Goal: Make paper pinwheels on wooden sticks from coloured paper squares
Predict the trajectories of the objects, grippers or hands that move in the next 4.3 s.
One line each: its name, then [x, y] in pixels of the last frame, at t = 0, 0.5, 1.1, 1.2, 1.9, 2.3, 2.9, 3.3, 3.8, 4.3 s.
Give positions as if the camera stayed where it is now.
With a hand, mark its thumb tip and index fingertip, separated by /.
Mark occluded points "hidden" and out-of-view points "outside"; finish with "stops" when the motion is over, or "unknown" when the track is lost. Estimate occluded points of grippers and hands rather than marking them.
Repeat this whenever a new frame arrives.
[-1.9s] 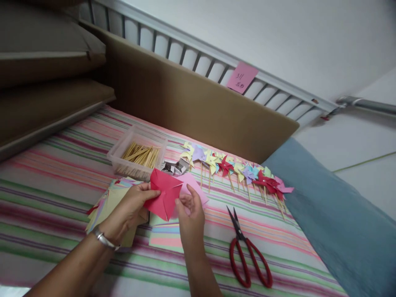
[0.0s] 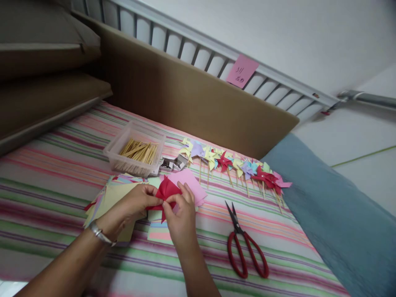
red paper pinwheel: [165, 198] [167, 210] [175, 205] [176, 201] [160, 190] [150, 186] [160, 195] [160, 196] [161, 196] [165, 205]
left hand: [166, 201]/[162, 200] [164, 211]/[162, 211] [169, 197]/[167, 186] [171, 194]/[170, 189] [162, 187]/[159, 186] [153, 183]/[150, 184] [165, 197]/[163, 196] [164, 198]/[163, 198] [167, 197]/[163, 199] [163, 208]/[159, 208]
right hand: [167, 202]/[165, 205] [170, 206]/[177, 184] [174, 200]/[178, 185] [177, 196]/[182, 185] [176, 195]/[180, 183] [166, 206]/[154, 199] [165, 201]/[163, 203] [166, 202]/[164, 205] [168, 201]/[165, 204] [171, 206]/[171, 184]

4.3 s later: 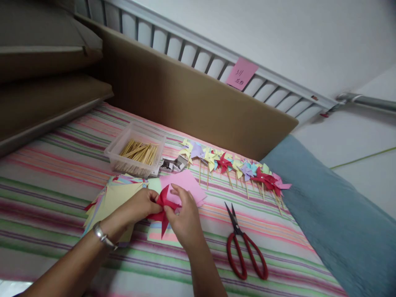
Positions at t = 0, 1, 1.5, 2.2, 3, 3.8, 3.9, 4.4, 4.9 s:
red paper pinwheel: [165, 205] [170, 199] [160, 191] [156, 189] [160, 195] [161, 194] [158, 191] [162, 193] [158, 190]
left hand: [163, 208]/[159, 209] [177, 198]/[176, 198] [163, 191]/[160, 189] [159, 190]/[158, 189] [167, 198]/[166, 196] [165, 195]/[165, 193] [164, 192]/[162, 191] [165, 194]/[164, 192] [158, 190]/[157, 186]
right hand: [170, 207]/[171, 185] [177, 196]/[185, 183] [167, 200]/[174, 183] [163, 202]/[161, 203] [168, 199]/[165, 203] [172, 197]/[169, 198] [177, 193]/[177, 191] [167, 195]/[168, 193] [162, 198]/[166, 188]

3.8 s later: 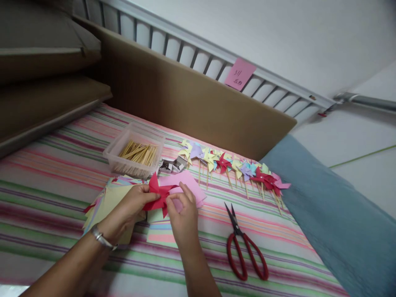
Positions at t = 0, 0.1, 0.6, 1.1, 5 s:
left hand: [165, 196]/[164, 194] [163, 194]/[162, 192] [165, 196]/[163, 193] [158, 191]/[157, 188] unknown
right hand: [171, 199]/[169, 199] [177, 194]/[176, 192] [167, 196]/[167, 194] [161, 200]/[165, 190] [166, 173]/[164, 173]

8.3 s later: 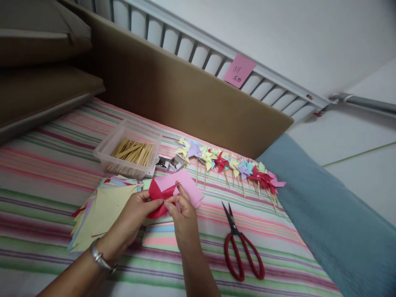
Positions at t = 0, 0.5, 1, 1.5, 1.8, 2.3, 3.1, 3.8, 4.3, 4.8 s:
red paper pinwheel: [161, 200] [162, 198] [163, 200] [166, 203] [166, 204] [166, 202] [184, 230] [102, 244] [90, 224] [145, 217]
left hand: [167, 199]/[167, 196] [167, 200]/[168, 197] [169, 201]/[169, 197] [172, 203]/[172, 199] [172, 204]/[171, 201] [171, 201]/[170, 199] [179, 239]/[180, 235] [109, 278]/[124, 275] [93, 244]/[102, 238] [143, 212]/[146, 220]
right hand: [167, 203]/[165, 203] [167, 203]/[166, 205] [167, 202]/[169, 205] [171, 203]/[172, 206] [170, 204]/[173, 207] [170, 202]/[171, 203] [174, 200]/[175, 199] [131, 155]/[120, 153] [119, 149]/[119, 150] [179, 187]/[175, 180]

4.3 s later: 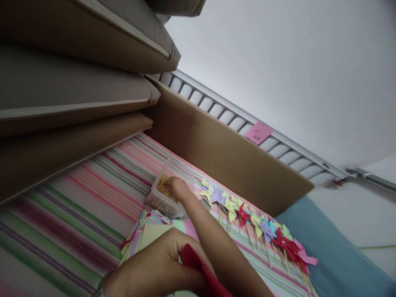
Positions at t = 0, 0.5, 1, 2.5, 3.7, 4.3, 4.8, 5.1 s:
red paper pinwheel: [203, 272] [219, 273] [233, 280] [226, 270] [224, 266] [231, 278] stops
wooden stick: hidden [227, 244] [232, 261] [224, 262] [223, 259] [228, 262] [231, 266] [231, 266]
left hand: [211, 293]/[223, 290] [216, 267]/[221, 277] [234, 273]/[234, 279] [220, 259]/[224, 261] [220, 255]/[220, 258] [227, 267]/[224, 272] [223, 264]/[230, 268] [222, 264]/[230, 268]
right hand: [164, 184]/[163, 185] [231, 244]/[224, 234] [231, 261]/[226, 255] [225, 271]/[226, 262] [224, 265]/[223, 261] [228, 264]/[227, 264] stops

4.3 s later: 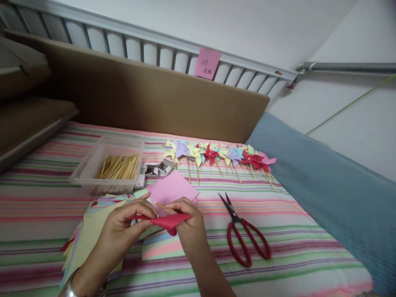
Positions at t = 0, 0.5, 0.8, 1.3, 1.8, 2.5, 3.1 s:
red paper pinwheel: [166, 222] [162, 224] [162, 223] [162, 223] [162, 223] [160, 225] [143, 205]
left hand: [156, 217]/[154, 222] [154, 215]/[159, 216] [154, 216]/[159, 216] [154, 215]/[159, 216] [154, 215]/[156, 217] [152, 216]/[154, 219] [140, 203]/[134, 203]
right hand: [168, 210]/[163, 212] [165, 212]/[161, 211] [163, 214]/[161, 212] [163, 212]/[161, 211] [162, 214]/[160, 211] [160, 217]/[159, 214] [166, 219]/[163, 220]

